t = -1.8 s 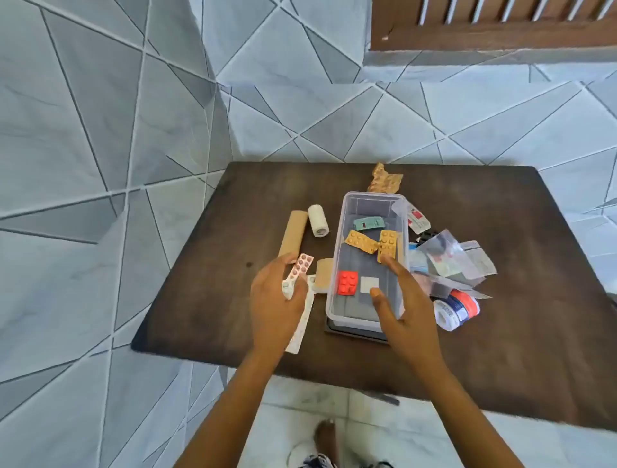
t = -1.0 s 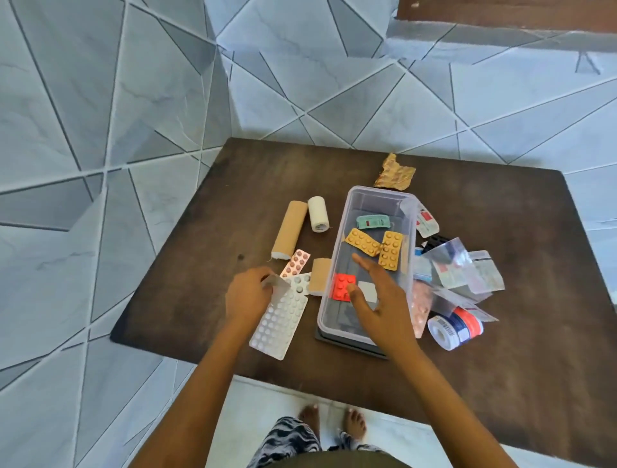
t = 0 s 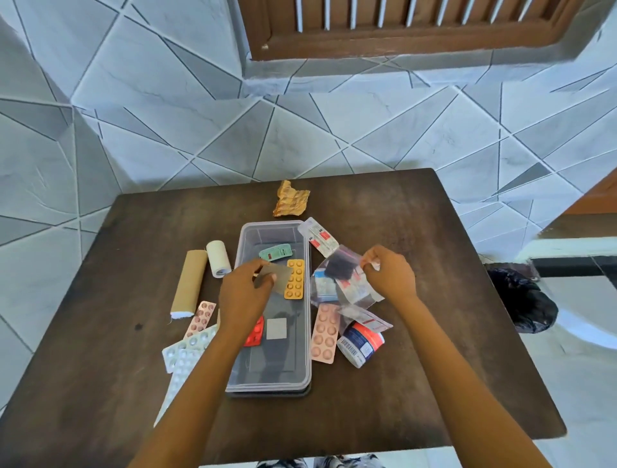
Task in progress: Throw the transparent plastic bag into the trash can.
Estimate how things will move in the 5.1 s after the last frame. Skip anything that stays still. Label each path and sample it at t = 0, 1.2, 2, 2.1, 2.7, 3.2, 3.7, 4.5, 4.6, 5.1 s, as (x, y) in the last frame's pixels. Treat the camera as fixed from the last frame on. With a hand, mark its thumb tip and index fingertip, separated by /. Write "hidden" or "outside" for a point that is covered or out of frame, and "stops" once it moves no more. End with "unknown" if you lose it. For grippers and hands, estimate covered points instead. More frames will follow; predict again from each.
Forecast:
transparent plastic bag: (349, 268) (295, 307) (557, 336) outside outside (551, 273) (493, 304) (562, 278) (562, 278) hidden
small translucent plastic wrapper: (275, 277) (286, 282) (519, 321) (575, 326) outside (539, 276) (484, 309) (559, 268) (559, 268) hidden
left hand: (269, 269)/(267, 261) (285, 283)/(271, 272) (517, 309)/(539, 313) (566, 312)/(603, 316) (610, 271)/outside (537, 271)/(540, 271) (494, 311)/(484, 308) (584, 249)/(569, 241) (610, 240)/(586, 229) outside
right hand: (370, 262)/(365, 260) (283, 313)/(284, 304) (550, 320)/(545, 322) (603, 325)/(600, 328) outside (561, 280)/(552, 277) (498, 314)/(491, 309) (608, 255)/(601, 245) outside outside

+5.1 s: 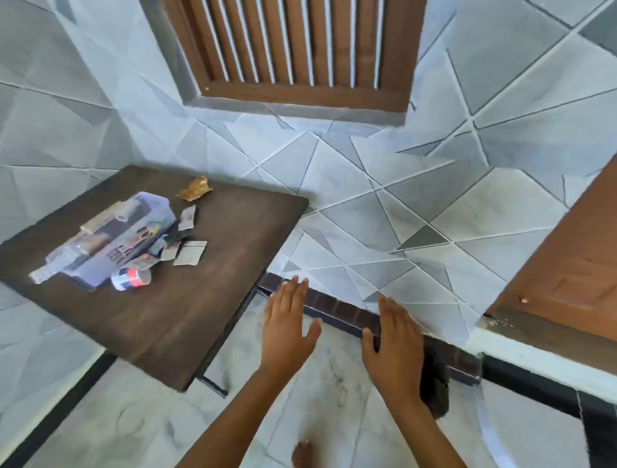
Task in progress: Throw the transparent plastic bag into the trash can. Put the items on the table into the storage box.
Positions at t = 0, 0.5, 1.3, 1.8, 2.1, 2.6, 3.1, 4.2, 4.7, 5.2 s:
short tan bandage roll: (81, 246) (81, 246) (81, 246) (81, 246) (81, 246) (81, 243) (72, 241) (62, 261) stops
red, blue and white tape container: (131, 278) (131, 278) (131, 278) (131, 278) (131, 278) (124, 281) (73, 246) (67, 265) stops
large white blister pack: (43, 274) (43, 274) (43, 274) (43, 274) (43, 274) (43, 274) (43, 274) (43, 274) (40, 271) (52, 215)
narrow silver blister pack: (139, 268) (139, 268) (139, 268) (139, 268) (139, 268) (139, 268) (139, 268) (139, 268) (134, 265) (95, 231)
left hand: (320, 312)/(303, 274) (40, 351)/outside outside/(0, 254) (34, 226)/(47, 222) (61, 245)/(75, 237) (75, 250)/(92, 233) (64, 252)/(89, 227) (45, 250)/(56, 240) (52, 259)/(63, 248) (71, 203)/(83, 198)
right hand: (365, 330)/(379, 300) (111, 343)/(115, 300) (53, 272)/(62, 245) (78, 250)/(88, 242) (90, 281)/(105, 282) (105, 279)/(132, 276) (55, 252)/(82, 231) (111, 268)/(129, 265) (115, 270)/(128, 274) (85, 231)/(107, 217)

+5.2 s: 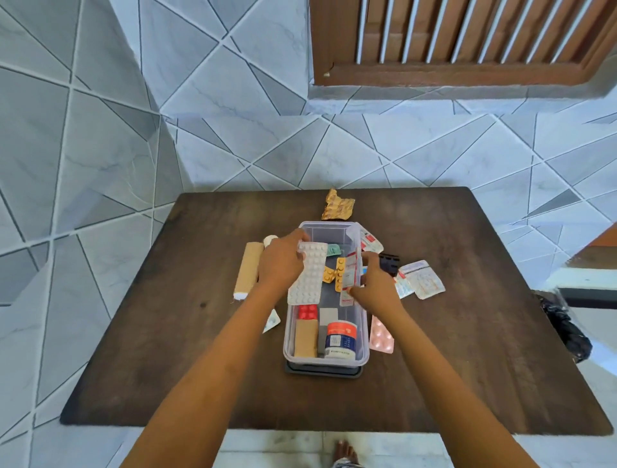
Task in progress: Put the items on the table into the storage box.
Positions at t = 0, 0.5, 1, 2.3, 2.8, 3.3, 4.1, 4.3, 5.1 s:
large white blister pack: (308, 274) (324, 297) (319, 297) (326, 305) stops
narrow silver blister pack: (349, 280) (337, 270) (341, 273) (344, 284) stops
silver blister pack with round white pills: (271, 320) (271, 320) (271, 320) (307, 267) (312, 304) (315, 295) stops
pink blister pack: (382, 335) (382, 335) (382, 335) (371, 267) (332, 287) (331, 295) (340, 301) stops
small blister pack with red pills: (263, 308) (263, 308) (263, 308) (263, 308) (263, 308) (263, 308) (274, 288) (296, 254) (316, 250)
black blister pack: (389, 263) (389, 263) (389, 263) (389, 263) (389, 263) (389, 263) (389, 263) (384, 263) (371, 224)
left hand: (299, 251)/(308, 240) (313, 283)/(319, 276) (313, 288)/(316, 278) (303, 256)/(301, 242) (313, 281)/(319, 268) (279, 271)/(279, 274) (274, 283)/(273, 290) (298, 251)/(293, 252) (319, 246)/(318, 235)
right hand: (347, 283)/(360, 257) (331, 287)/(328, 274) (333, 301)/(331, 296) (380, 270)/(376, 288) (337, 280)/(344, 260) (339, 282)/(337, 277) (382, 277)/(383, 271) (391, 264)/(396, 261) (377, 210)/(378, 202)

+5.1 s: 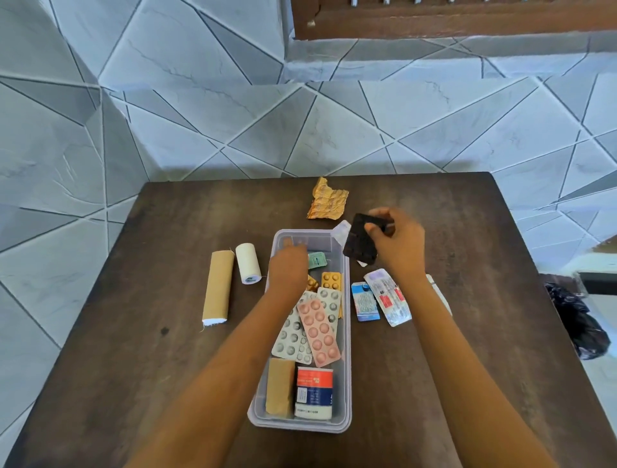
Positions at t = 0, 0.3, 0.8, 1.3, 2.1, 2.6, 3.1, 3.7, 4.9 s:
small blister pack with red pills: (294, 270) (302, 262) (307, 269) stops
black blister pack: (363, 238) (317, 274) stops
long tan bandage roll: (218, 287) (218, 287) (217, 285) (217, 284) (292, 273) (286, 268) (289, 279) stops
white gauze roll: (248, 263) (248, 263) (248, 263) (238, 264) (320, 262) (329, 256) (331, 263) stops
small blue and white medicine packet: (364, 301) (364, 301) (364, 301) (364, 301) (364, 301) (364, 301) (364, 301) (381, 288) (291, 342)
silver medicine strip with red label: (388, 296) (388, 296) (388, 296) (388, 296) (388, 296) (388, 296) (385, 294) (396, 288) (328, 324)
left hand: (300, 262)/(299, 246) (289, 259)/(291, 257) (235, 249)/(238, 244) (233, 288)/(208, 261) (299, 275)/(297, 253) (294, 273)/(295, 262) (377, 277)/(376, 262) (382, 281)/(378, 268) (276, 311)/(283, 305)
right hand: (371, 223)/(372, 211) (318, 257)/(316, 249) (287, 253)/(287, 242) (239, 272)/(241, 259) (316, 266)/(325, 254) (324, 283)/(323, 256) (396, 300)/(401, 288) (421, 290)/(412, 292) (331, 319)/(333, 304)

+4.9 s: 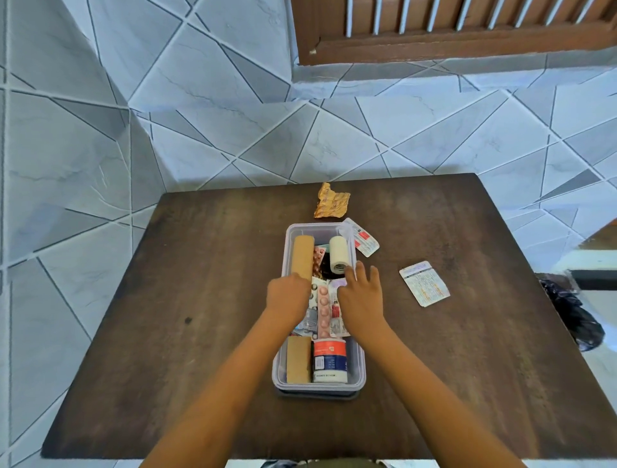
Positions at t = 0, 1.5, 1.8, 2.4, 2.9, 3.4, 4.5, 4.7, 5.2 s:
silver medicine strip with red label: (360, 237) (363, 201) (304, 265) (317, 293) (336, 311) (336, 311) hidden hidden hidden
wide silver printed medicine strip: (424, 284) (410, 255) (333, 292) (333, 315) (321, 319) (321, 319) hidden hidden hidden
crumpled gold foil medicine strip: (332, 202) (332, 202) (332, 202) (332, 202) (332, 202) (331, 197) (319, 296) (324, 310) (326, 314)
left hand: (292, 293)/(297, 289) (358, 191)/(354, 189) (301, 249)/(304, 233) (308, 273)/(314, 260) (313, 247)/(317, 241) (320, 195)/(312, 191) (298, 297)/(292, 268) (299, 310)/(299, 276) (307, 305)/(297, 272)
right hand: (341, 298)/(343, 287) (423, 242)/(427, 243) (340, 280)/(340, 256) (346, 310)/(343, 287) (347, 268)/(350, 248) (349, 206)/(356, 204) (339, 300)/(348, 296) (340, 319)/(352, 304) (341, 326)/(350, 284)

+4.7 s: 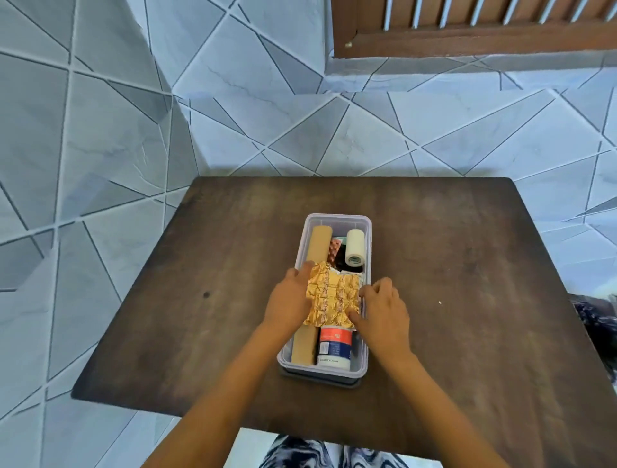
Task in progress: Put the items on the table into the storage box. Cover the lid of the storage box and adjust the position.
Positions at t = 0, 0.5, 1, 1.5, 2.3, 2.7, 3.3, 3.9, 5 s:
crumpled gold foil medicine strip: (333, 296) (333, 301) (338, 303) (241, 299) (241, 299) (241, 299) (241, 299) hidden hidden
clear plastic storage box: (330, 295) (330, 295) (330, 295) (321, 290) (246, 293) (241, 298) (241, 298) (241, 298) (318, 316)
dark grey box lid: (321, 380) (321, 380) (321, 380) (321, 380) (321, 380) (321, 380) (306, 305) (241, 292) (321, 307)
left hand: (309, 295)/(313, 262) (317, 291)/(311, 259) (326, 303)/(331, 277) (284, 291)/(285, 274) (226, 279)/(221, 259) (292, 289)/(298, 276) (332, 272)/(320, 279) (209, 274)/(217, 272) (286, 285)/(284, 279)
right hand: (348, 309)/(362, 296) (348, 315)/(361, 275) (351, 322)/(354, 286) (345, 320)/(352, 288) (307, 301)/(321, 286) (352, 319)/(362, 325) (315, 307)/(316, 295) (284, 294)/(295, 286) (347, 303)/(355, 307)

